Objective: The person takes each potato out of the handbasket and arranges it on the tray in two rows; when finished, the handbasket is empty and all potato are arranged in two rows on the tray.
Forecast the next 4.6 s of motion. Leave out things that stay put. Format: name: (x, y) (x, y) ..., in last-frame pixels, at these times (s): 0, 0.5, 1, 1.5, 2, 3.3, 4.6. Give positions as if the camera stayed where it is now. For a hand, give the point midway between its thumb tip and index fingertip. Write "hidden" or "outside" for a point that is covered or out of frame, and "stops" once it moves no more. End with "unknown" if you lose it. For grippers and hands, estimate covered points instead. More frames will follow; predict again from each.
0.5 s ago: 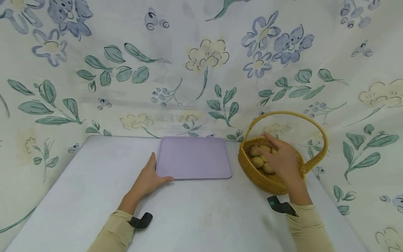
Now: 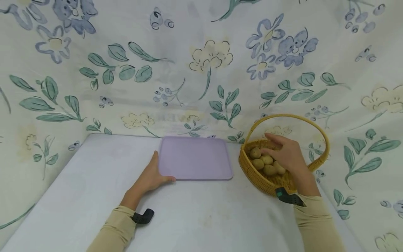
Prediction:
small yellow potato: (258, 164) (258, 164) (258, 164) (258, 164) (257, 164) (259, 157) (234, 148)
right hand: (259, 142) (256, 145) (252, 155) (252, 160) (251, 161) (253, 156) (230, 148)

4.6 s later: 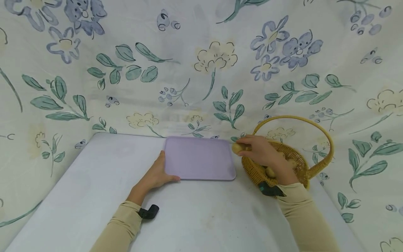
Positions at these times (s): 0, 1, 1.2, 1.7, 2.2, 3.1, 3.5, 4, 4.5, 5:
small yellow potato: (237, 148) (210, 144) (203, 143) (193, 141) (187, 140) (180, 143) (175, 142) (174, 143) (172, 145) (170, 146)
right hand: (233, 148) (205, 145) (198, 143) (188, 141) (182, 141) (175, 143) (170, 142) (170, 143) (167, 145) (165, 146)

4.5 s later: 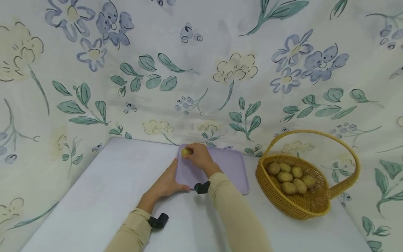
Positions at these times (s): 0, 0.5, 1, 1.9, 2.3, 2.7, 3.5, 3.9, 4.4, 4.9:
right hand: (181, 152) (179, 154) (177, 149) (178, 147) (179, 148) (184, 148) (197, 143) (216, 144) (243, 154) (273, 165)

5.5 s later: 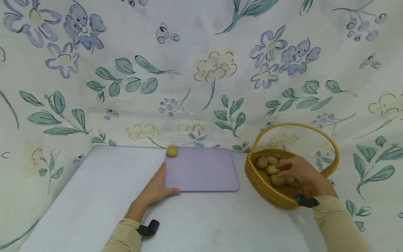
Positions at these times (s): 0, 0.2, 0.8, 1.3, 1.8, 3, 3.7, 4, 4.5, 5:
small yellow potato: (277, 180) (277, 180) (277, 180) (275, 181) (275, 181) (272, 169) (254, 163) (241, 161) (219, 155) (201, 152)
right hand: (271, 172) (271, 175) (271, 179) (270, 181) (269, 181) (269, 168) (250, 163) (237, 161) (214, 155) (196, 153)

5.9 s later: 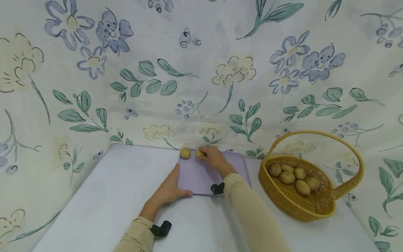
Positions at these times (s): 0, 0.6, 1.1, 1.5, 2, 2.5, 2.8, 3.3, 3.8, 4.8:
right hand: (195, 153) (191, 155) (191, 154) (191, 153) (194, 152) (200, 149) (203, 151) (218, 153) (246, 158) (281, 167)

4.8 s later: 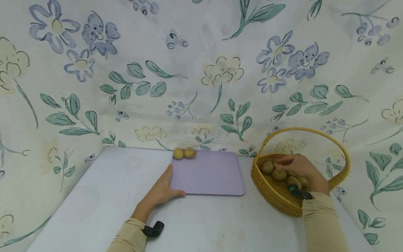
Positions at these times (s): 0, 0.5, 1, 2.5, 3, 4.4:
small yellow potato: (279, 174) (279, 174) (278, 176) (277, 174) (278, 167) (241, 157)
right hand: (272, 165) (272, 171) (271, 173) (271, 172) (272, 164) (234, 156)

